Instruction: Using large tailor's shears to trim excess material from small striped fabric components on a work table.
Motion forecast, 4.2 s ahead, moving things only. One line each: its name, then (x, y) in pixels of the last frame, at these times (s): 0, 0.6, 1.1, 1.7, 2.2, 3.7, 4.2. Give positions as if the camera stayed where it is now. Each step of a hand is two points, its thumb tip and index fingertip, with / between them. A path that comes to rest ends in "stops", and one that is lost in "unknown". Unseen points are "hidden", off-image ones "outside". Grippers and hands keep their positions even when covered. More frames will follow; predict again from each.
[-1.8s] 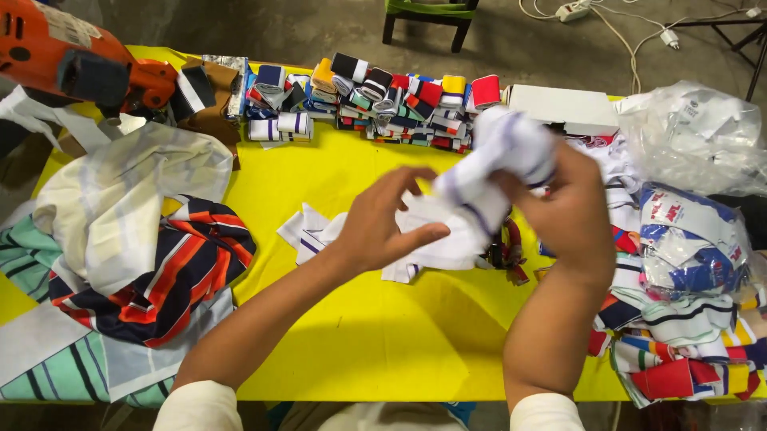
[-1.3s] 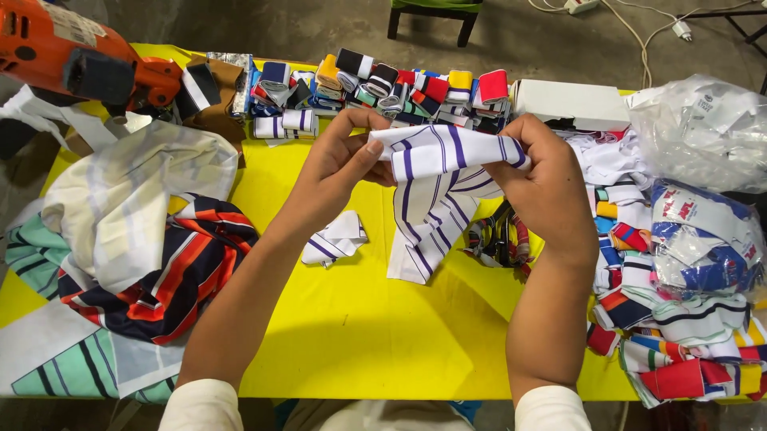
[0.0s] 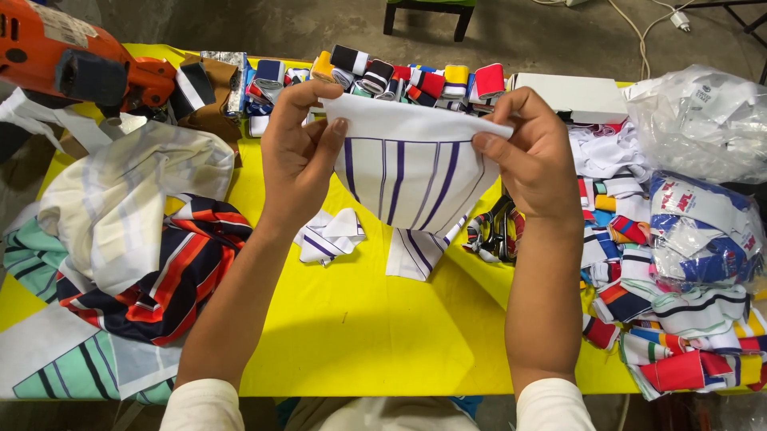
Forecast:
white fabric piece with purple stripes: (410, 168) (431, 180) (402, 194) (410, 178) (406, 141) (396, 151) (422, 161)
left hand: (338, 125)/(334, 95) (390, 155)/(369, 87) (390, 172)/(396, 141) (370, 158)/(355, 167) (385, 170)/(396, 127) (390, 174)/(367, 103) (391, 188)/(404, 140)
right hand: (478, 136)/(500, 123) (495, 132)/(501, 83) (464, 124)/(437, 109) (482, 126)/(456, 111) (476, 148)/(443, 71) (456, 116)/(463, 67) (471, 137)/(481, 69)

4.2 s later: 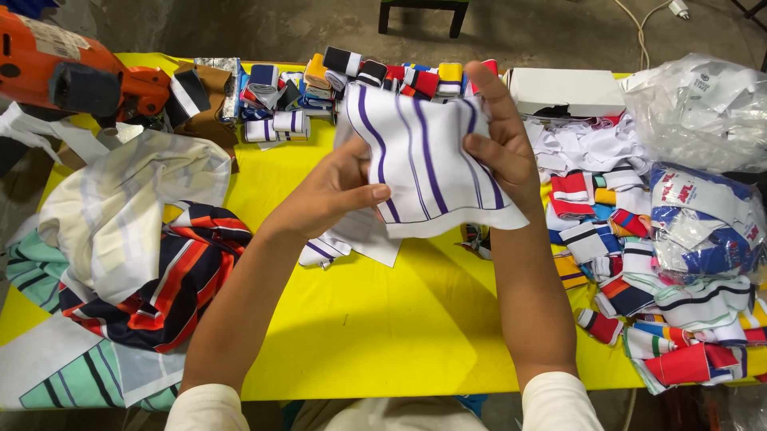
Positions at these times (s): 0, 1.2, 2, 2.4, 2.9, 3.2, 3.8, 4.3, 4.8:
white fabric piece with purple stripes: (417, 162) (391, 163) (386, 188) (383, 190) (381, 191) (380, 189) (363, 157) (352, 143) (348, 136)
large black tailor's shears: (479, 237) (479, 237) (511, 177) (510, 187) (507, 187) (515, 191) (484, 230) (425, 264) (408, 238)
left hand: (387, 190)/(398, 141) (384, 166)/(359, 126) (360, 179)/(364, 163) (350, 182)/(360, 177) (344, 184)/(342, 171) (345, 187)/(338, 167) (360, 149)/(342, 105) (363, 146)/(340, 88) (363, 147)/(338, 99)
right hand: (465, 136)/(473, 68) (420, 126)/(428, 92) (473, 204)/(496, 201) (480, 219)/(495, 210) (489, 219)/(516, 199) (516, 209)/(515, 202) (534, 285)/(467, 250) (435, 322)/(423, 307) (422, 307)/(402, 267)

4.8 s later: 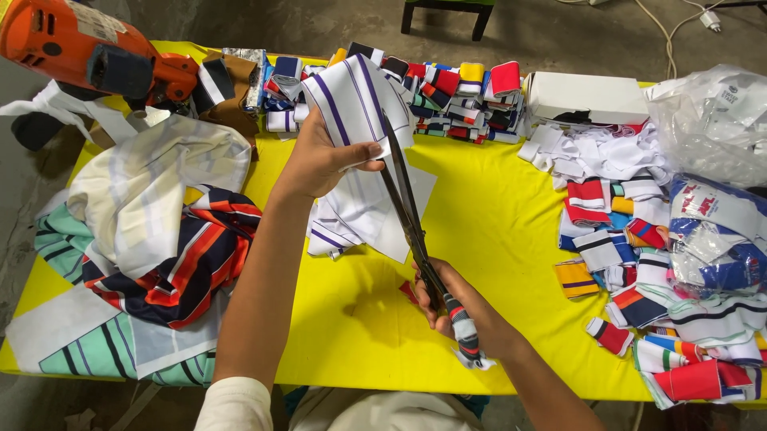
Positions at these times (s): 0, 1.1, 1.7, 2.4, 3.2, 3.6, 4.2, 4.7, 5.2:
white fabric piece with purple stripes: (363, 138) (352, 144) (356, 152) (355, 140) (349, 139) (349, 138) (355, 138) (368, 140) (368, 142)
large black tailor's shears: (417, 242) (390, 194) (389, 199) (387, 200) (383, 199) (384, 201) (391, 200) (397, 198) (397, 197)
left hand: (377, 149)/(355, 100) (372, 158)/(337, 95) (329, 96)/(343, 99) (334, 97)/(332, 85) (321, 94)/(323, 82) (317, 93)/(321, 80) (337, 101)/(335, 88) (355, 113)/(358, 90) (359, 111)/(360, 91)
right hand: (426, 312)/(409, 270) (393, 253)/(391, 234) (388, 260)/(386, 236) (388, 268)/(388, 237) (390, 259)/(388, 230) (389, 257)/(387, 236) (396, 260)/(390, 235) (397, 261)/(395, 232) (402, 258)/(397, 232)

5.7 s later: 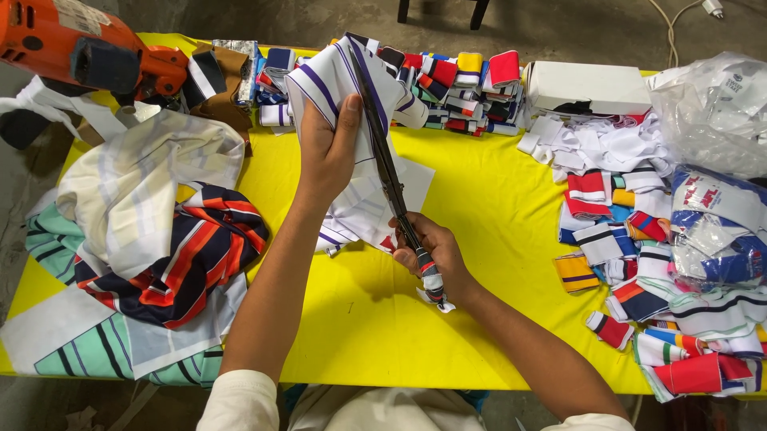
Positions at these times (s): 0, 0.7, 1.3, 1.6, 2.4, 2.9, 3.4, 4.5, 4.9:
white fabric piece with purple stripes: (363, 129) (362, 128) (342, 141) (346, 159) (353, 169) (352, 172) (337, 141) (313, 119) (303, 120)
large black tailor's shears: (393, 189) (393, 191) (387, 199) (415, 187) (402, 186) (394, 193) (401, 189) (382, 205) (378, 207)
left hand: (351, 100)/(352, 78) (344, 98)/(351, 79) (282, 74)/(298, 75) (281, 64)/(295, 87) (344, 103)/(342, 100) (327, 126)/(311, 115) (302, 86)/(309, 73) (289, 71)/(250, 49) (274, 68)/(237, 50)
right hand: (394, 248)/(392, 224) (394, 246)/(392, 228) (413, 257)/(391, 239) (435, 243)/(417, 232) (413, 246)/(398, 213) (408, 260)/(396, 220) (414, 252)/(400, 215) (403, 266)/(388, 224) (401, 268)/(387, 223)

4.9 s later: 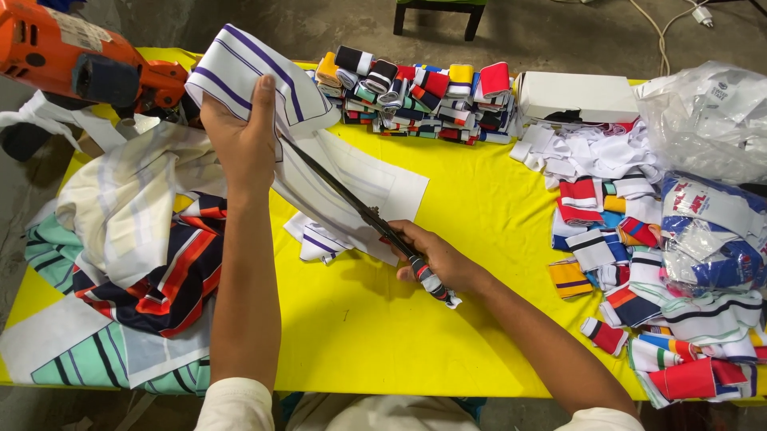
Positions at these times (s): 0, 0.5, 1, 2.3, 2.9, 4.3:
white fabric piece with purple stripes: (294, 132) (299, 132) (310, 130) (343, 164) (356, 154) (333, 145)
large black tailor's shears: (369, 215) (372, 215) (380, 213) (384, 204) (383, 200) (368, 203)
left hand: (265, 82)/(229, 66) (279, 87)/(250, 73) (293, 83)/(261, 73) (295, 95)/(313, 102) (340, 101)/(327, 90) (303, 98)/(305, 93)
right hand: (391, 276)/(379, 231) (393, 276)/(381, 232) (400, 278)/(386, 231) (393, 268)/(385, 235) (387, 267)/(384, 242) (371, 277)/(373, 245)

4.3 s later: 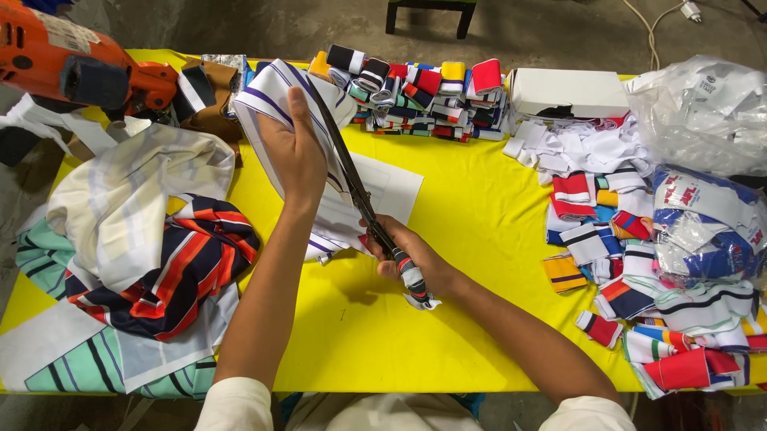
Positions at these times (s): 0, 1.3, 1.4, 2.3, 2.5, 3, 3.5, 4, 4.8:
white fabric piece with purple stripes: (326, 144) (326, 141) (325, 141) (334, 138) (335, 138) (333, 138) (334, 138) (330, 137) (308, 137)
large black tailor's shears: (362, 201) (369, 196) (368, 197) (372, 194) (372, 194) (371, 194) (372, 195) (374, 194) (402, 255)
left hand: (294, 97)/(296, 92) (295, 95)/(288, 84) (291, 95)/(287, 79) (315, 98)/(296, 81) (313, 99)/(295, 81) (301, 97)/(294, 81) (297, 96)/(293, 81) (286, 91)/(298, 90) (281, 86)/(255, 71)
right hand: (366, 275)/(368, 244) (392, 261)/(367, 224) (393, 261)/(367, 226) (383, 256)/(374, 224) (383, 254)/(375, 226) (381, 251)/(376, 231) (379, 251)/(378, 232) (387, 253)/(382, 225) (451, 257)/(418, 245)

